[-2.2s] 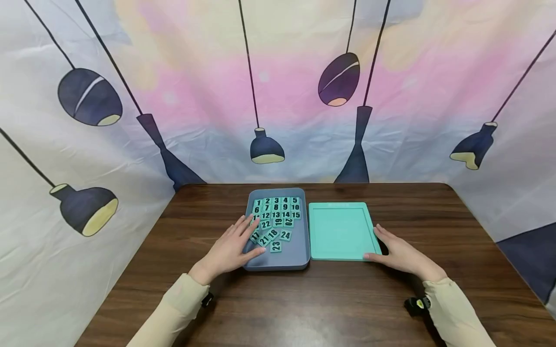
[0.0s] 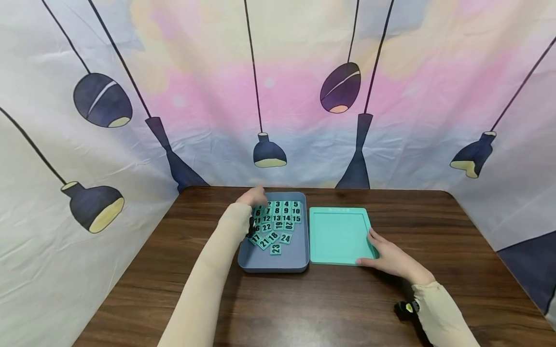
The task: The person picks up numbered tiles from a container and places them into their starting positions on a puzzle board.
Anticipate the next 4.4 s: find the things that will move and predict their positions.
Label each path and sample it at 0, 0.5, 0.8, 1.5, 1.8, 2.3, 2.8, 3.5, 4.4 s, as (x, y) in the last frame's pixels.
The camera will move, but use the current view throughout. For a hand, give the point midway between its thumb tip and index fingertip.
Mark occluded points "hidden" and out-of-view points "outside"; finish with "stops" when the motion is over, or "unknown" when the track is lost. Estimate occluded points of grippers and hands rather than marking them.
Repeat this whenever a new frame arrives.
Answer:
left hand: (260, 198) (261, 206) (259, 210) (252, 212) (252, 213) (257, 215) (264, 205) (267, 198) (303, 185)

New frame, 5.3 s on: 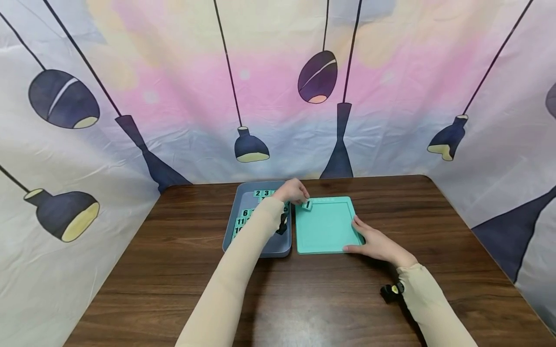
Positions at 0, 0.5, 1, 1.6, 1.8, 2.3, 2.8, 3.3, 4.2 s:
left hand: (301, 199) (297, 202) (297, 206) (277, 175) (263, 173) (250, 183) (250, 194) (250, 200) (251, 204)

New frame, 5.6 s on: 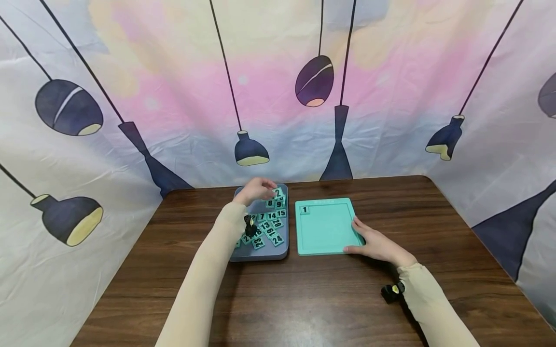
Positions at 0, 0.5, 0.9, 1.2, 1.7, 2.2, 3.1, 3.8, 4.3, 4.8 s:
teal number 2 tile: (277, 193) (309, 187) (317, 202) (317, 208) stops
left hand: (269, 191) (301, 185) (310, 201) (311, 207) (308, 207) (304, 206) (281, 184) (259, 197) (262, 200) (252, 204)

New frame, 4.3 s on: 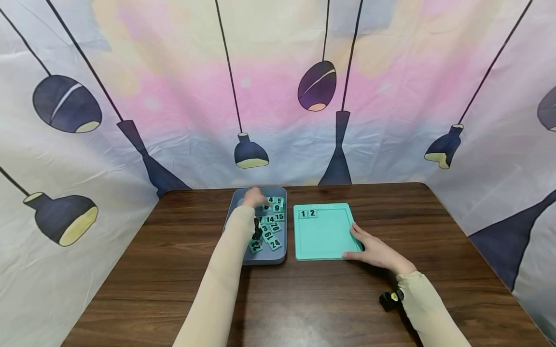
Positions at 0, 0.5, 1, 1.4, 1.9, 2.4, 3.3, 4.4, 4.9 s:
teal number 3 tile: (262, 202) (257, 205) (258, 202) (259, 197) (284, 181) (316, 186) (323, 210) stops
left hand: (261, 203) (251, 207) (252, 203) (253, 196) (277, 181) (309, 187) (319, 210) (316, 214) (315, 214)

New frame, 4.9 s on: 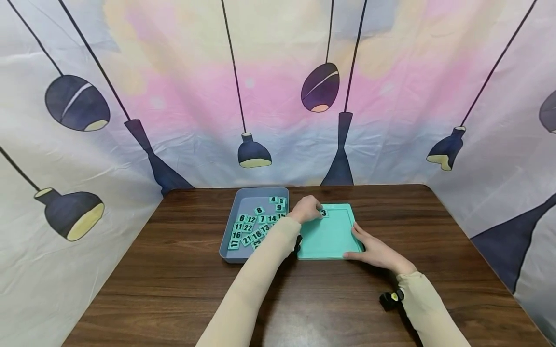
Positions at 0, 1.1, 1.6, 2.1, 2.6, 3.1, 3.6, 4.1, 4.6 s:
teal number 4 tile: (273, 200) (273, 200) (273, 200) (271, 203) (271, 204) (273, 202) (275, 190) (307, 182) (329, 196)
left hand: (317, 214) (270, 182) (267, 198) (268, 200) (267, 203) (265, 200) (266, 188) (298, 180) (321, 193)

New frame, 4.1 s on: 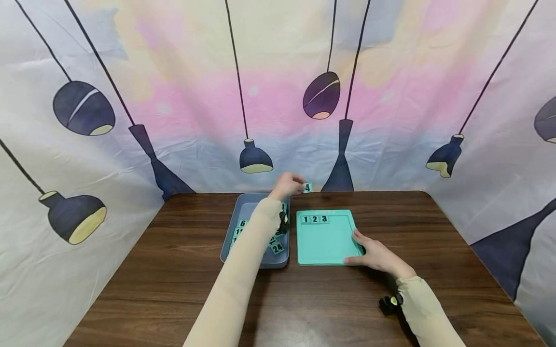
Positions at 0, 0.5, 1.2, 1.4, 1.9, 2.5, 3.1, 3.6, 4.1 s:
teal number 4 tile: (308, 187) (329, 201) (333, 217) stops
left hand: (299, 185) (322, 198) (326, 214) (326, 215) (323, 216) (324, 216) (300, 190) (266, 182) (269, 199)

